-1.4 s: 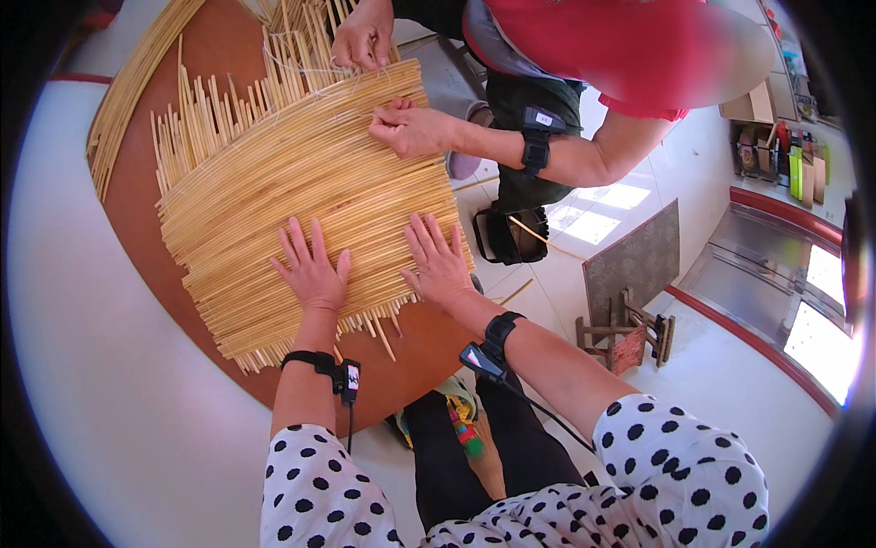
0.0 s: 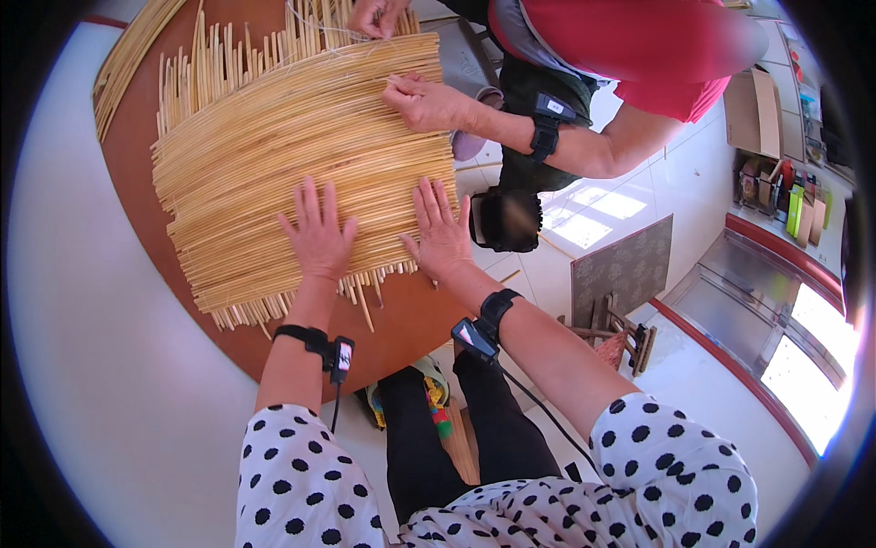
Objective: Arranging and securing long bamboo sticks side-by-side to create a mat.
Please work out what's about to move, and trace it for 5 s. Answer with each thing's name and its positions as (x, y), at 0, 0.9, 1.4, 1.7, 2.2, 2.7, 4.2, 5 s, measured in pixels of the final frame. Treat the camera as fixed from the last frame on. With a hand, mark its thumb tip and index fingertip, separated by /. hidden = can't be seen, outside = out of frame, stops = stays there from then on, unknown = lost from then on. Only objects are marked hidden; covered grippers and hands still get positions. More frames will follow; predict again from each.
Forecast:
left hand: (354, 217)/(328, 181) (421, 237)/(404, 194) unknown
right hand: (404, 235)/(420, 187) (472, 296)/(477, 251) (467, 294)/(479, 249) (492, 340)/(491, 309) (580, 409)/(584, 386) (641, 455)/(644, 431) (652, 469)/(654, 445) (657, 471)/(658, 449)

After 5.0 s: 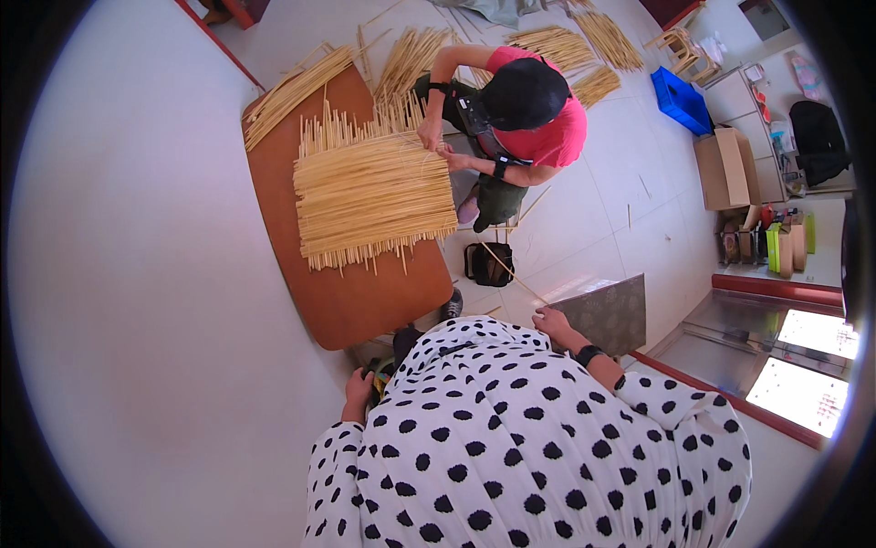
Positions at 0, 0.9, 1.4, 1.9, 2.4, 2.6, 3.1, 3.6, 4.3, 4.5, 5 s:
right hand: (532, 317)/(536, 311) (532, 318)/(536, 312) (533, 317)/(536, 312) (537, 307)/(540, 303) (535, 314)/(537, 310) (536, 319)/(539, 316) (551, 324)/(551, 322) (539, 328)/(540, 329) (536, 350)/(536, 352) (539, 363)/(539, 361) (605, 352)/(599, 352)

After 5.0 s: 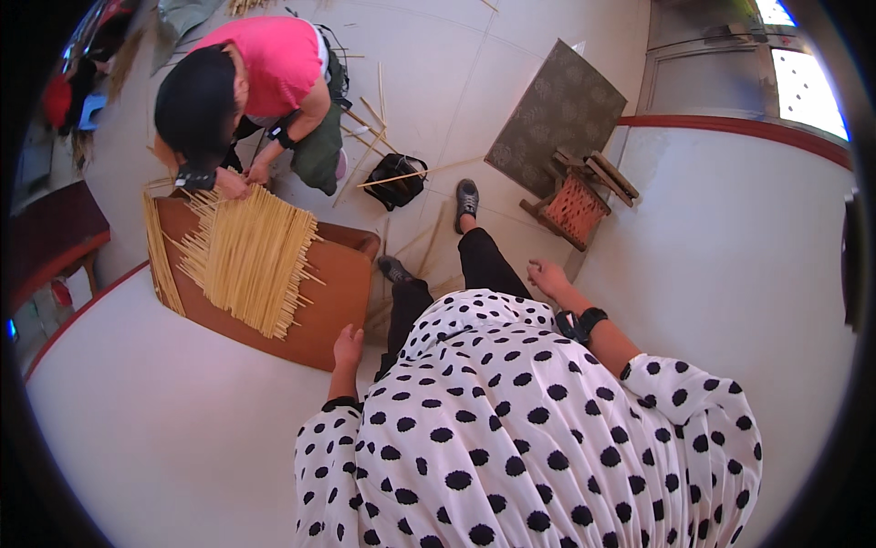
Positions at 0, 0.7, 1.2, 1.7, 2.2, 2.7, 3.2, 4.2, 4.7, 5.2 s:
left hand: (364, 329)/(353, 324) (384, 312)/(372, 305) (423, 353)/(421, 349) (451, 356)/(454, 351) (507, 352)/(512, 346) (537, 353)/(544, 347) (572, 324)/(577, 317) (543, 337)/(550, 332) (511, 364)/(517, 361) (480, 367)/(476, 358)
right hand: (530, 264)/(531, 258) (553, 238)/(552, 237) (531, 249)/(534, 243) (466, 248)/(469, 237) (537, 226)/(541, 215) (490, 298)/(491, 281) (470, 316)/(465, 302) (489, 277)/(487, 260) (539, 249)/(542, 236) (555, 283)/(556, 266)

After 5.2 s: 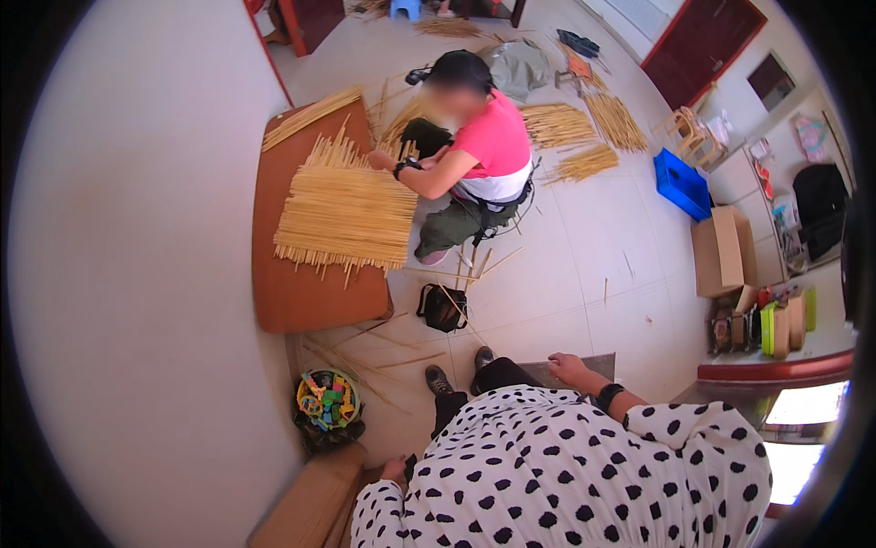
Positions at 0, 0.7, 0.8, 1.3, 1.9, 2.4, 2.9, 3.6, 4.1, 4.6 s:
left hand: (409, 460)/(409, 451) (439, 354)/(428, 350) (442, 347)/(430, 342) (498, 266)/(490, 267) (558, 163)/(550, 167) (598, 113)/(591, 117) (578, 95)/(572, 100) (554, 80)/(550, 88) (532, 61)/(526, 68) (520, 54)/(516, 60)
right hand: (549, 366)/(551, 361) (584, 363)/(581, 366) (591, 358)/(587, 360) (640, 276)/(636, 282) (651, 181)/(649, 187) (667, 150)/(665, 157) (651, 125)/(650, 132) (626, 85)/(626, 91) (590, 44)/(590, 49) (575, 25)/(577, 30)

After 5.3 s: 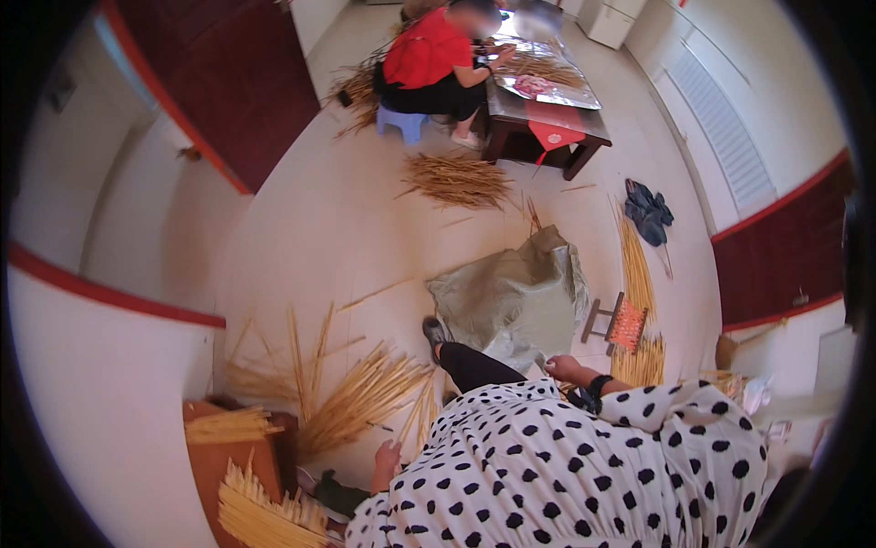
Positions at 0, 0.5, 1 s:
left hand: (402, 446)/(393, 444) (360, 355)/(356, 359) (289, 264)/(292, 271)
right hand: (542, 367)/(545, 364) (461, 222)/(464, 227) (420, 162)/(424, 162)

